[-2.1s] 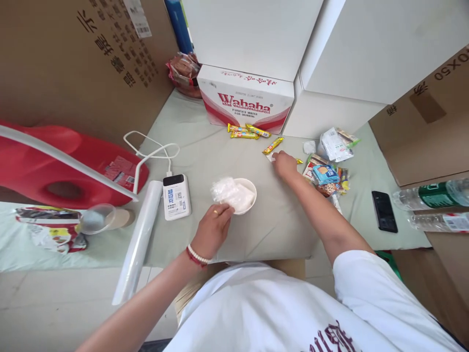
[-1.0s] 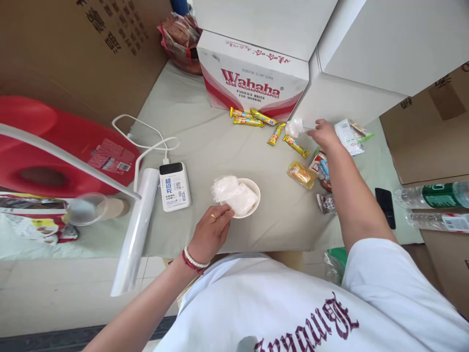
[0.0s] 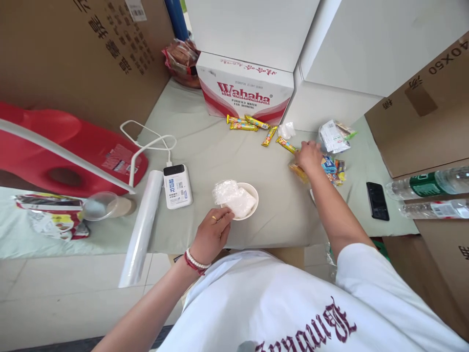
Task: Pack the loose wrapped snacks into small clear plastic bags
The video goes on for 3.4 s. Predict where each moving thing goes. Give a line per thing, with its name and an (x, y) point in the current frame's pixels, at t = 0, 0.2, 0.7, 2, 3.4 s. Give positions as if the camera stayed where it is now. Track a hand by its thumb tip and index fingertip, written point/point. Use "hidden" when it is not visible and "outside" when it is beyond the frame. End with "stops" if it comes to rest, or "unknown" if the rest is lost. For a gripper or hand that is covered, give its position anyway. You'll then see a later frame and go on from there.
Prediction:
small white bowl: (244, 201) (244, 201) (244, 201) (238, 191) (259, 201)
bunch of clear plastic bags: (234, 198) (234, 198) (230, 192) (278, 131) (277, 134)
yellow candy stick: (287, 146) (276, 138) (262, 141) stops
left hand: (227, 221)/(237, 216) (229, 222)/(238, 216) (228, 216)/(238, 206) (232, 210)/(238, 206) (252, 220)/(259, 218)
right hand: (297, 153)/(301, 149) (275, 148)/(279, 147) (248, 204)/(232, 194) (283, 138)/(299, 118) (276, 224)/(265, 211)

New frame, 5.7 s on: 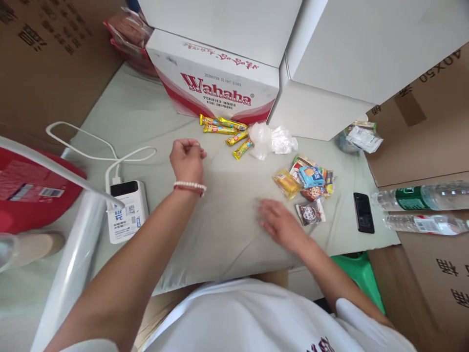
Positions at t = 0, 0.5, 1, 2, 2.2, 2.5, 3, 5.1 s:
translucent pink bowl: (132, 45) (132, 45) (124, 40) (223, 161) (237, 136) (240, 140) (197, 200) (240, 238)
heap of assorted wrapped snacks: (130, 28) (130, 28) (121, 26) (212, 139) (229, 134) (225, 136) (229, 141) (229, 141)
yellow cake packet: (287, 184) (287, 184) (287, 184) (287, 184) (287, 184) (287, 184) (287, 184) (365, 126)
left hand: (195, 139)/(205, 147) (151, 84)/(150, 76) (154, 66)/(153, 71) (206, 168)/(193, 174) (204, 132)/(199, 144) (209, 151)/(210, 153) (171, 210)/(192, 202) (219, 283)/(223, 277)
right hand: (268, 218)/(259, 208) (260, 238)/(253, 226) (263, 237)/(255, 229) (263, 236)/(254, 230) (265, 236)/(255, 231) (265, 235)/(254, 232) (305, 231)/(302, 218) (386, 117)/(387, 121)

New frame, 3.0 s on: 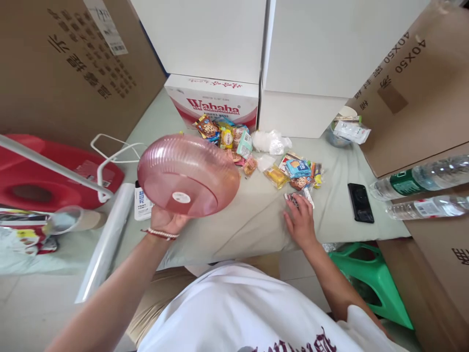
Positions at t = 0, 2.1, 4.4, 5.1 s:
translucent pink bowl: (188, 178) (228, 217) (228, 209) (232, 211)
yellow cake packet: (276, 176) (348, 119) (343, 120) (343, 120)
left hand: (172, 187)/(188, 184) (209, 252)/(213, 250) (210, 247)/(215, 240) (222, 245)/(228, 243)
right hand: (287, 213)/(284, 201) (363, 108)/(367, 112) (333, 139)/(330, 141) (293, 173)/(293, 165)

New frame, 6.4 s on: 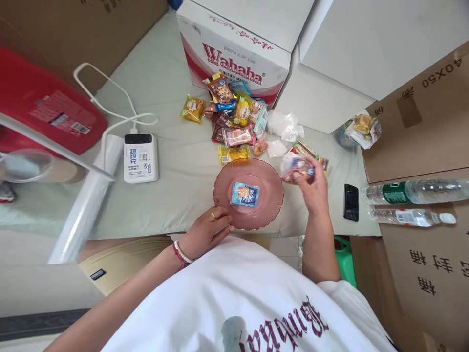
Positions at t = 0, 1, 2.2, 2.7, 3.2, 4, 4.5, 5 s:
translucent pink bowl: (248, 194) (247, 194) (235, 205) (241, 199) stops
brown cookie packet: (300, 169) (239, 184) (239, 184) (239, 184) (239, 184) (239, 184) (239, 184) (237, 178)
red and white snack packet: (289, 159) (293, 168) (244, 134) stops
green-edged cracker packet: (303, 152) (303, 152) (304, 156) (283, 165) (248, 211) (323, 161) stops
yellow multicolored snack packet: (323, 164) (323, 164) (323, 164) (323, 164) (323, 164) (304, 167) (224, 203) (312, 152)
left hand: (231, 226)/(232, 225) (230, 227)/(233, 225) (213, 241)/(219, 237) (222, 233)/(226, 230) (224, 233)/(228, 230) stops
right hand: (289, 176)/(301, 160) (289, 169)/(295, 170) (303, 156)/(311, 153) (288, 167)/(289, 153) (248, 204)/(245, 202) (295, 173)/(303, 159) (228, 219)/(223, 198) (239, 176)/(238, 169)

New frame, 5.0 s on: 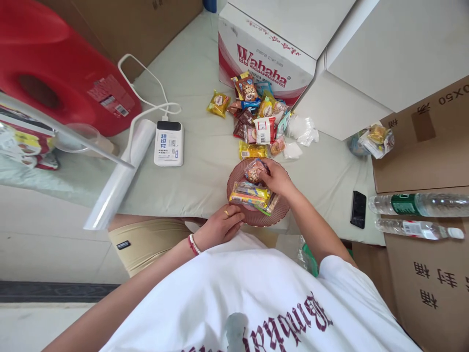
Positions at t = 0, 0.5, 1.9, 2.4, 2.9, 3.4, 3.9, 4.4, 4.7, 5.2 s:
translucent pink bowl: (258, 192) (258, 191) (333, 152) stops
brown cookie packet: (255, 171) (332, 144) stops
small clear plastic bag: (292, 151) (292, 151) (292, 152) (261, 189) (269, 192) (242, 203) (241, 194) (251, 192) (266, 190) (250, 193)
left hand: (241, 221)/(246, 220) (241, 223)/(246, 221) (187, 242)/(190, 241) (251, 203)/(249, 198) (243, 192)/(241, 195) (234, 200)/(230, 197) (214, 181)/(206, 179) (242, 197)/(239, 182) (260, 183)/(252, 189) (240, 178)/(236, 187)
right hand: (257, 170)/(255, 163) (256, 170)/(260, 173) (298, 154)/(294, 154) (266, 198)/(269, 198) (276, 202)/(277, 203) (262, 196)/(265, 197) (276, 191)/(281, 193) (278, 187)/(281, 190) (285, 183)/(289, 187) (256, 179)/(259, 179)

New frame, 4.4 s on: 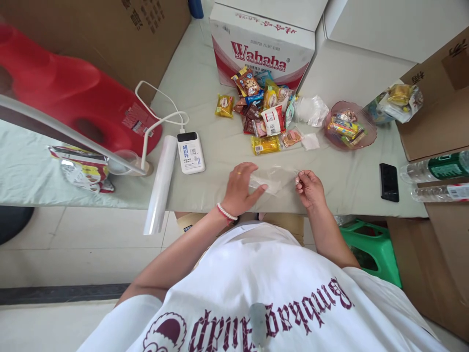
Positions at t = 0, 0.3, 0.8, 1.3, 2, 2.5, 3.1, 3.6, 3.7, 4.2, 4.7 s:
small clear plastic bag: (273, 181) (288, 177) (273, 182) (268, 176) (266, 192) (271, 183) (266, 178) (264, 183) (262, 180) (276, 182) (277, 181)
left hand: (265, 187)/(260, 173) (279, 171)/(272, 178) (260, 170)/(257, 179) (258, 174)/(256, 179) (255, 180)/(249, 186) (252, 166)/(253, 177) (236, 168)/(233, 174) (238, 170)/(235, 181) (231, 165)/(233, 174) (256, 178)/(260, 171) (250, 175)/(248, 161)
right hand: (297, 172)/(301, 175) (304, 167)/(309, 171) (274, 168)/(277, 168) (268, 170)/(271, 172) (274, 176)/(275, 177) (280, 179)/(278, 180) (293, 179)/(294, 178) (281, 167)/(284, 165) (285, 164)/(286, 162) (297, 174)/(295, 172) (313, 178)/(313, 175)

